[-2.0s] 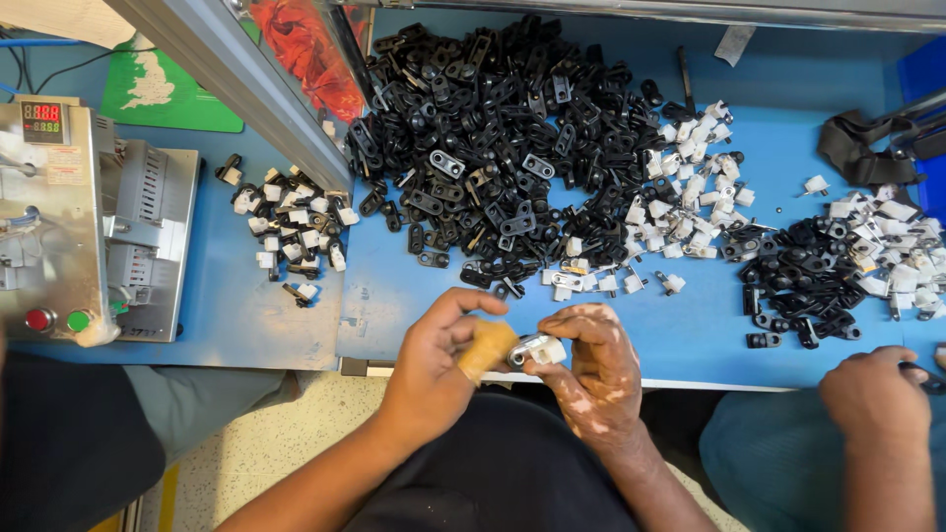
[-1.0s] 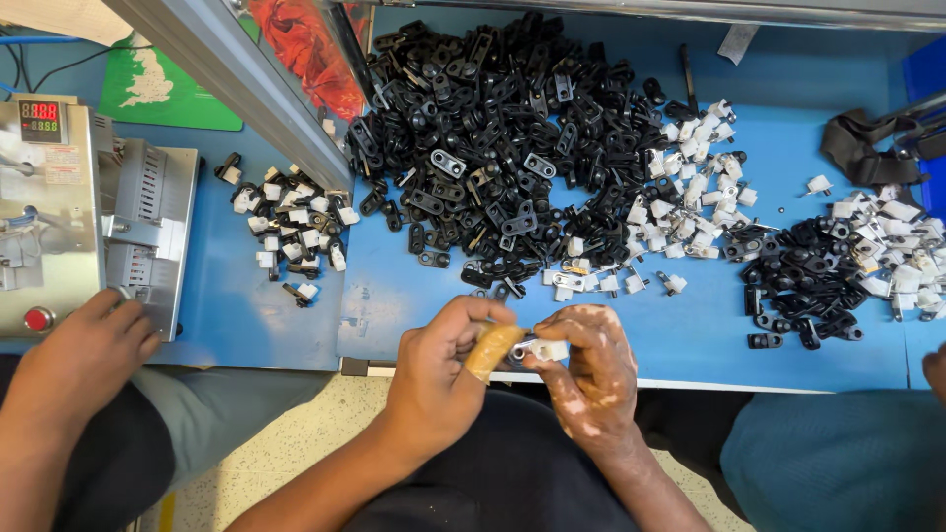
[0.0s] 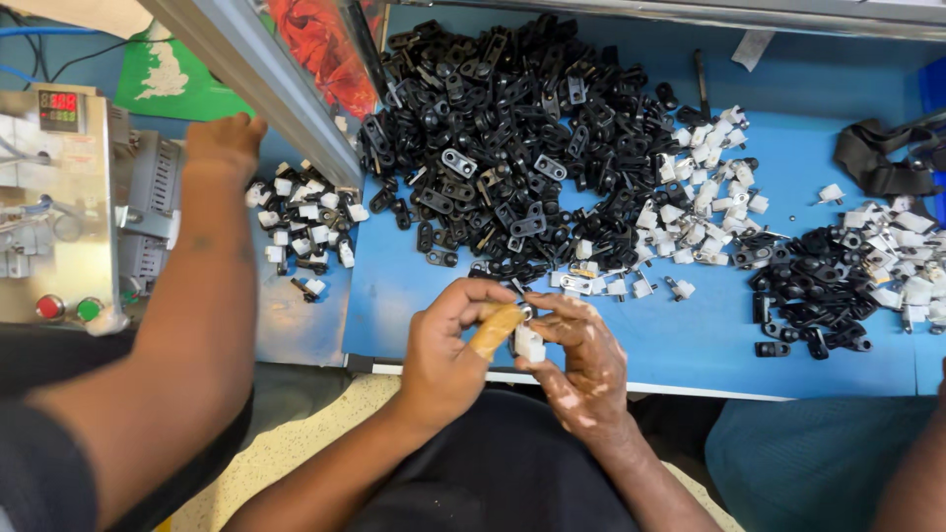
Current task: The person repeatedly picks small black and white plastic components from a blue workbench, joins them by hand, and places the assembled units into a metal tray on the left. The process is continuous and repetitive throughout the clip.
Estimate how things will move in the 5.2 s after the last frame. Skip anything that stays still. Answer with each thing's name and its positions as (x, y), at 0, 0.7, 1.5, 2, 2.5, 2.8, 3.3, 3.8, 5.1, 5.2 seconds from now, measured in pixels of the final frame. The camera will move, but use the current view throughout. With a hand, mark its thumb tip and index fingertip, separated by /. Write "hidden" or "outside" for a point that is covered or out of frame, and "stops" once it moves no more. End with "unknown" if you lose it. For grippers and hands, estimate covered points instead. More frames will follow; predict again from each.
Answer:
black and white plastic assembly: (528, 334) (494, 339) (339, 283) (215, 249) (215, 249) (215, 249) (215, 249) (215, 249) hidden hidden
black plastic link: hidden hidden (471, 303) (473, 297) (475, 308) (488, 312) (494, 324) (529, 332) (541, 344) (549, 345)
white plastic block with pin: hidden hidden hidden hidden (567, 312) (575, 311) (577, 309) (552, 323) (559, 331) (571, 340)
left hand: (510, 319)/(508, 299) (484, 308)/(487, 290) (335, 286)/(325, 267) (458, 328)/(482, 307) (465, 312)/(468, 297) (477, 305)/(490, 299) (485, 317)/(495, 309) (513, 317)/(528, 312) (540, 333)/(537, 311) (528, 347)/(529, 325)
right hand: (514, 358)/(534, 330) (479, 370)/(528, 313) (568, 293)/(584, 276) (582, 291)/(588, 271) (567, 333)/(572, 311) (573, 327)/(580, 303) (569, 318)/(573, 304) (551, 339)/(562, 309) (545, 351)/(568, 323) (554, 358)/(589, 331)

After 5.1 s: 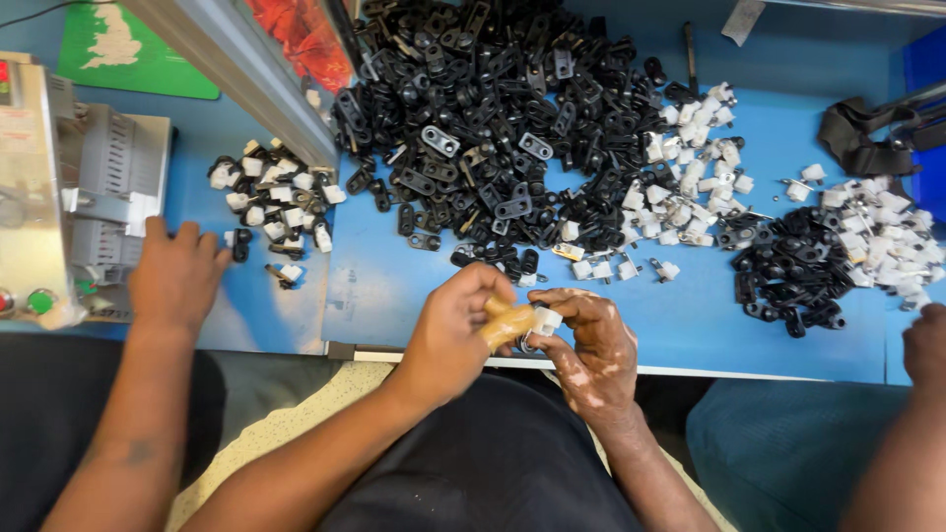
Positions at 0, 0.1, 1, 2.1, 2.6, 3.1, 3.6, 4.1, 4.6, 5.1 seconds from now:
black plastic link: (528, 334) (535, 335) (520, 320) (400, 269) (359, 245) stops
white plastic block with pin: (545, 321) (557, 331) (531, 348) (418, 265) (363, 234) stops
black plastic link: (491, 280) (491, 280) (491, 280) (491, 280) (494, 276) (522, 305) (501, 306) (527, 324) (531, 320) (603, 323)
white plastic block with pin: (543, 312) (543, 312) (543, 312) (543, 312) (562, 309) (547, 303) (532, 306) (541, 316) (552, 326) (616, 346)
left hand: (526, 321)/(523, 299) (513, 336)/(515, 314) (512, 319)/(507, 296) (409, 272)/(398, 255) (480, 301)/(495, 290) (511, 317)/(522, 293) (500, 301)/(521, 288) (509, 332)/(527, 309) (517, 347)/(522, 317) (595, 356)/(589, 321)
right hand: (531, 338)/(554, 310) (540, 346)/(576, 318) (514, 359)/(531, 326) (522, 328)/(551, 279) (559, 313)/(556, 299) (544, 315)/(548, 291) (541, 316)/(540, 301) (541, 328)/(547, 303) (548, 338)/(558, 312) (610, 364)/(636, 340)

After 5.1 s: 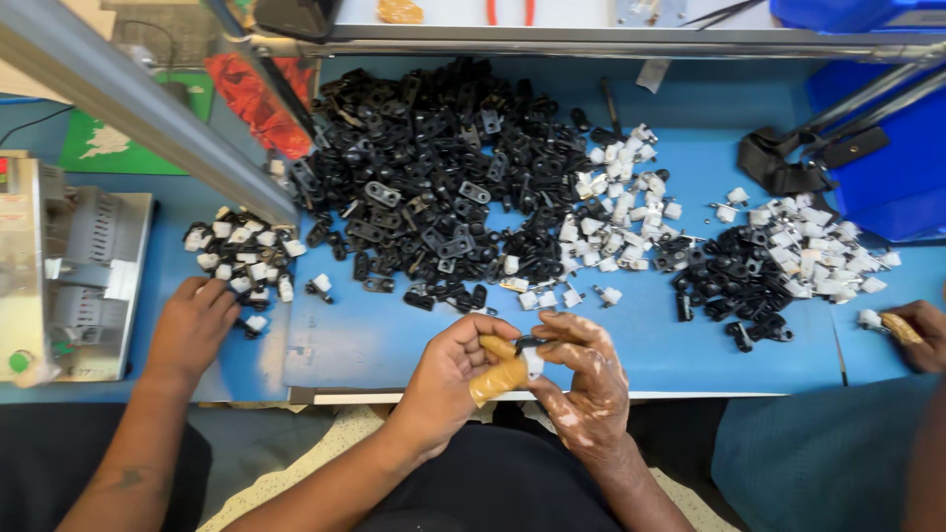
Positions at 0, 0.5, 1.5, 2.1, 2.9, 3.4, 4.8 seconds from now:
black plastic link: (529, 344) (538, 365) (478, 302) (485, 327) (372, 299) hidden (308, 273)
white plastic block with pin: (532, 362) (551, 363) (491, 327) (473, 357) (383, 304) hidden (315, 264)
black plastic link: (418, 300) (418, 300) (418, 300) (418, 300) hidden hidden (461, 367)
white plastic block with pin: (477, 313) (477, 313) (477, 313) (477, 313) (477, 313) (473, 325) (458, 361)
left hand: (516, 374)/(511, 342) (526, 365)/(519, 342) (467, 307)/(463, 282) (482, 327)/(478, 295) (384, 298)/(376, 281) (426, 304)/(413, 292) (448, 341)/(465, 359)
right hand: (525, 379)/(544, 354) (528, 381)/(547, 345) (475, 344)/(499, 315) (447, 380)/(495, 339) (465, 334)/(497, 290) (472, 331)/(486, 295) (487, 371)/(463, 359)

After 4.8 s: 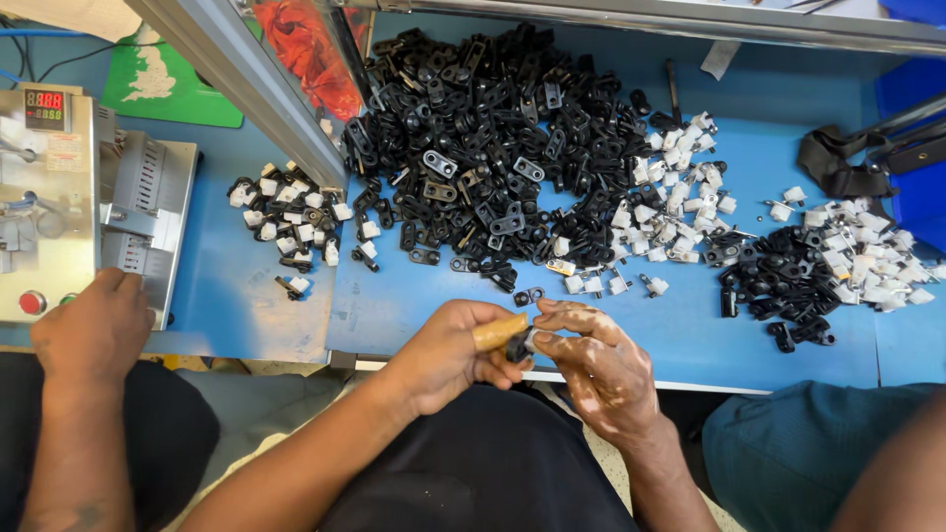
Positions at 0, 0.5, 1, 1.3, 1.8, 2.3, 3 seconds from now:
black plastic link: (517, 346) (552, 337) (554, 356) (548, 370) (580, 356) (572, 353) (575, 342)
white plastic block with pin: (534, 340) (570, 332) (574, 349) (574, 369) (598, 372) (578, 382) (577, 368)
left hand: (511, 318)/(525, 338) (539, 352)/(550, 318) (540, 345)/(540, 321) (538, 357)/(533, 340) (563, 362)/(548, 320) (547, 356)/(559, 328) (562, 323)/(557, 304)
right hand: (556, 352)/(539, 338) (563, 346)/(577, 312) (563, 369)/(591, 338) (553, 376)/(579, 348) (576, 363)/(589, 353) (552, 390)/(583, 363) (546, 378)/(594, 353)

